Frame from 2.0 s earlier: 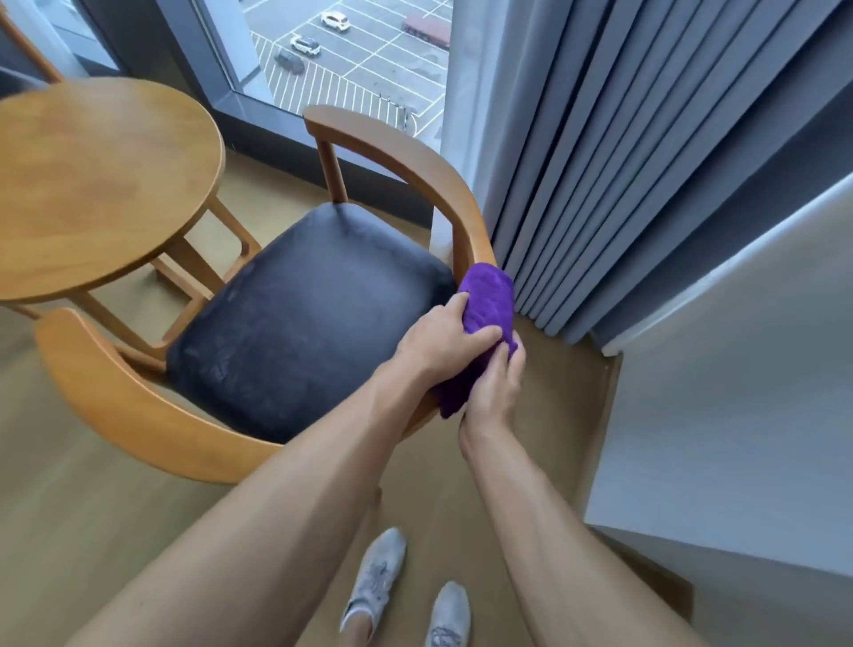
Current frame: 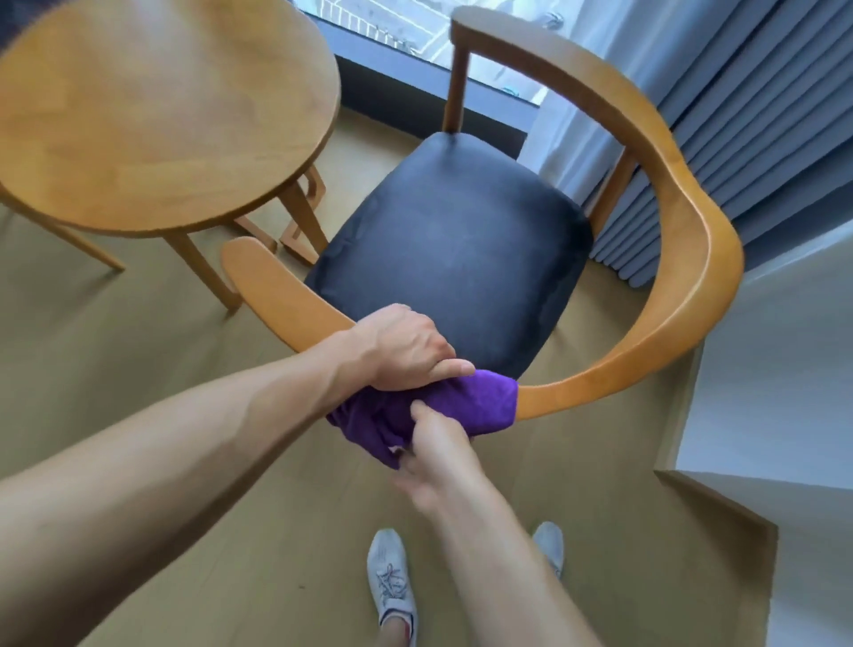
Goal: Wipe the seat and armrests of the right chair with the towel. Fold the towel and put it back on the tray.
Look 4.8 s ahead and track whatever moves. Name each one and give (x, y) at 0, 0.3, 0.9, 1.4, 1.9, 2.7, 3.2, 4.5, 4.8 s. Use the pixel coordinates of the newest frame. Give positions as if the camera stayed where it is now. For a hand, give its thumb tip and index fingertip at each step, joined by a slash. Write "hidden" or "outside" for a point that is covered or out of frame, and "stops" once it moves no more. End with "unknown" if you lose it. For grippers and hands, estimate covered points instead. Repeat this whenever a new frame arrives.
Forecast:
purple towel: (433, 407) (419, 401) (355, 358) (282, 283) (333, 38) outside outside outside outside
left hand: (475, 364)/(436, 362) (419, 311)/(402, 302) (345, 342)/(302, 327) (234, 224)/(226, 226) (326, 6)/outside outside outside outside outside
right hand: (410, 403)/(389, 420) (445, 317)/(432, 306) (349, 320)/(337, 305) (249, 217)/(263, 245) (320, 4)/(344, 18) outside outside outside outside

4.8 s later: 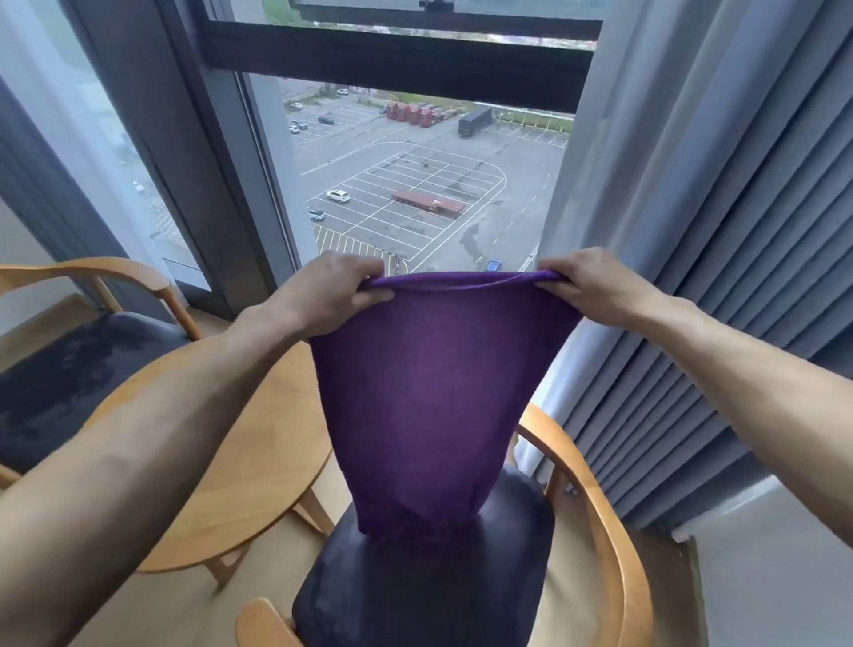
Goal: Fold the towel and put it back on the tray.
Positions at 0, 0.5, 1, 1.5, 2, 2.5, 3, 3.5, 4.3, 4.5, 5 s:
purple towel: (433, 394) (448, 347) (481, 427) (490, 514) (445, 444) (440, 509) (445, 518) (443, 521) (425, 535) (427, 526) (433, 433)
left hand: (390, 288)/(364, 295) (396, 165)/(346, 172) (372, 182)/(354, 172) (320, 192)/(329, 181) (379, 266)/(367, 278) (398, 425)/(392, 432) (386, 565)/(390, 570) (373, 587)/(377, 586) (372, 578)/(370, 570) (372, 535)/(363, 532) (370, 419)/(373, 415)
right hand: (537, 277)/(556, 293) (590, 160)/(580, 168) (674, 163)/(663, 177) (750, 215)/(756, 237) (551, 287)/(557, 289) (497, 447)/(499, 444) (509, 597)/(498, 596) (504, 625)/(498, 625) (499, 583)/(498, 584) (498, 534)/(494, 542) (522, 426)/(519, 422)

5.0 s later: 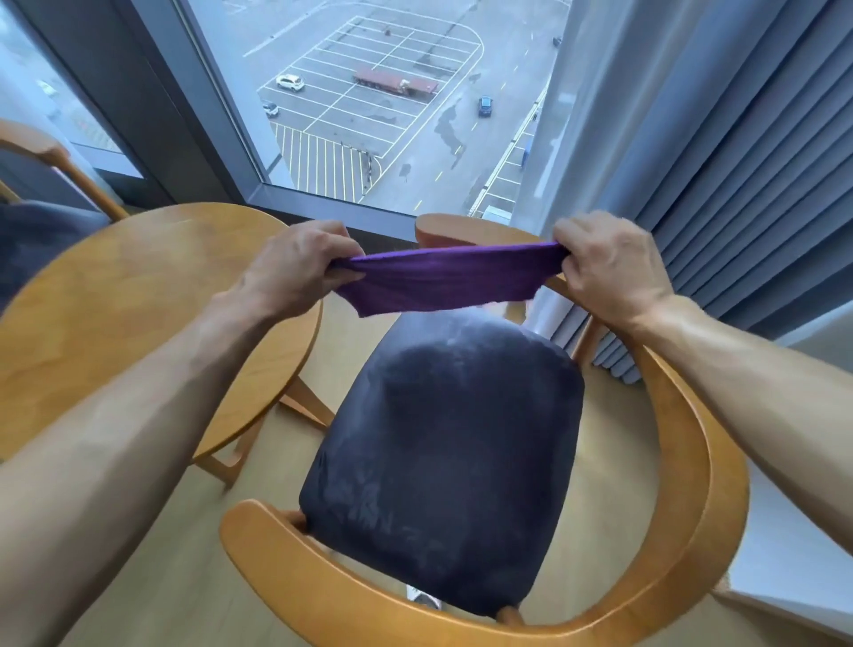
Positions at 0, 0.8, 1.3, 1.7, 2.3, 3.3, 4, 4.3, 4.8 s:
purple towel: (449, 277) (452, 406) (453, 397) (452, 398) (453, 394) (501, 394) (484, 422) (485, 421) (475, 392)
left hand: (358, 267)/(361, 263) (369, 419)/(369, 409) (374, 361)/(378, 360) (378, 362)/(373, 364) (379, 364)/(369, 365) (476, 361)/(465, 353) (456, 410)/(442, 418) (469, 394)/(464, 411) (442, 357)/(455, 358)
right hand: (577, 254)/(573, 249) (549, 408)/(535, 409) (532, 351)/(525, 351) (514, 368)/(523, 357) (373, 456)/(378, 423) (531, 410)/(555, 420) (508, 434)/(524, 456) (508, 418)/(514, 431) (511, 383)/(499, 385)

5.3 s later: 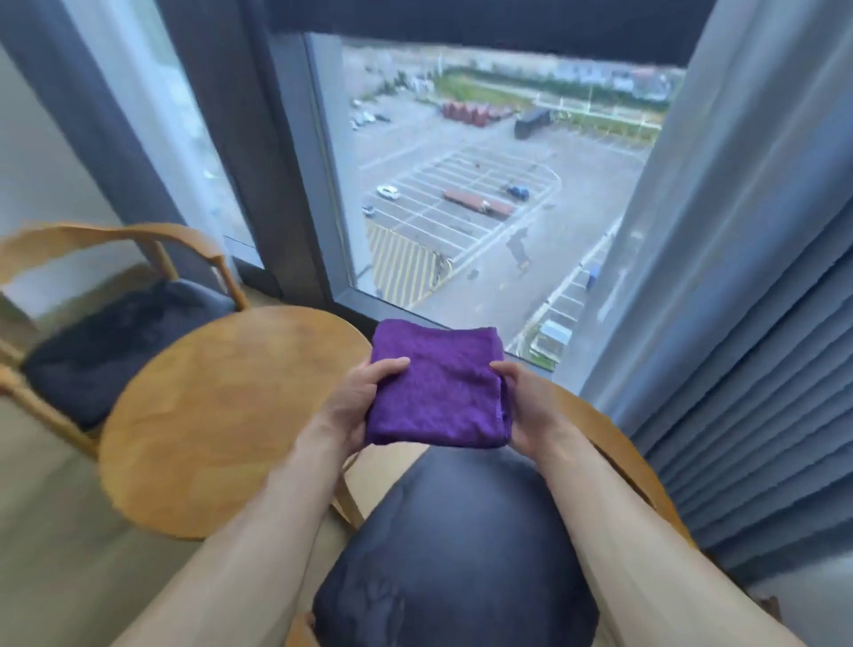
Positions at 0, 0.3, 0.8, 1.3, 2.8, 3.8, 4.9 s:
purple towel: (439, 386) (143, 408) hidden hidden hidden hidden hidden
left hand: (414, 364)/(414, 352) (33, 404)/(91, 391) unknown
right hand: (483, 368)/(463, 367) (187, 344)/(185, 345) unknown

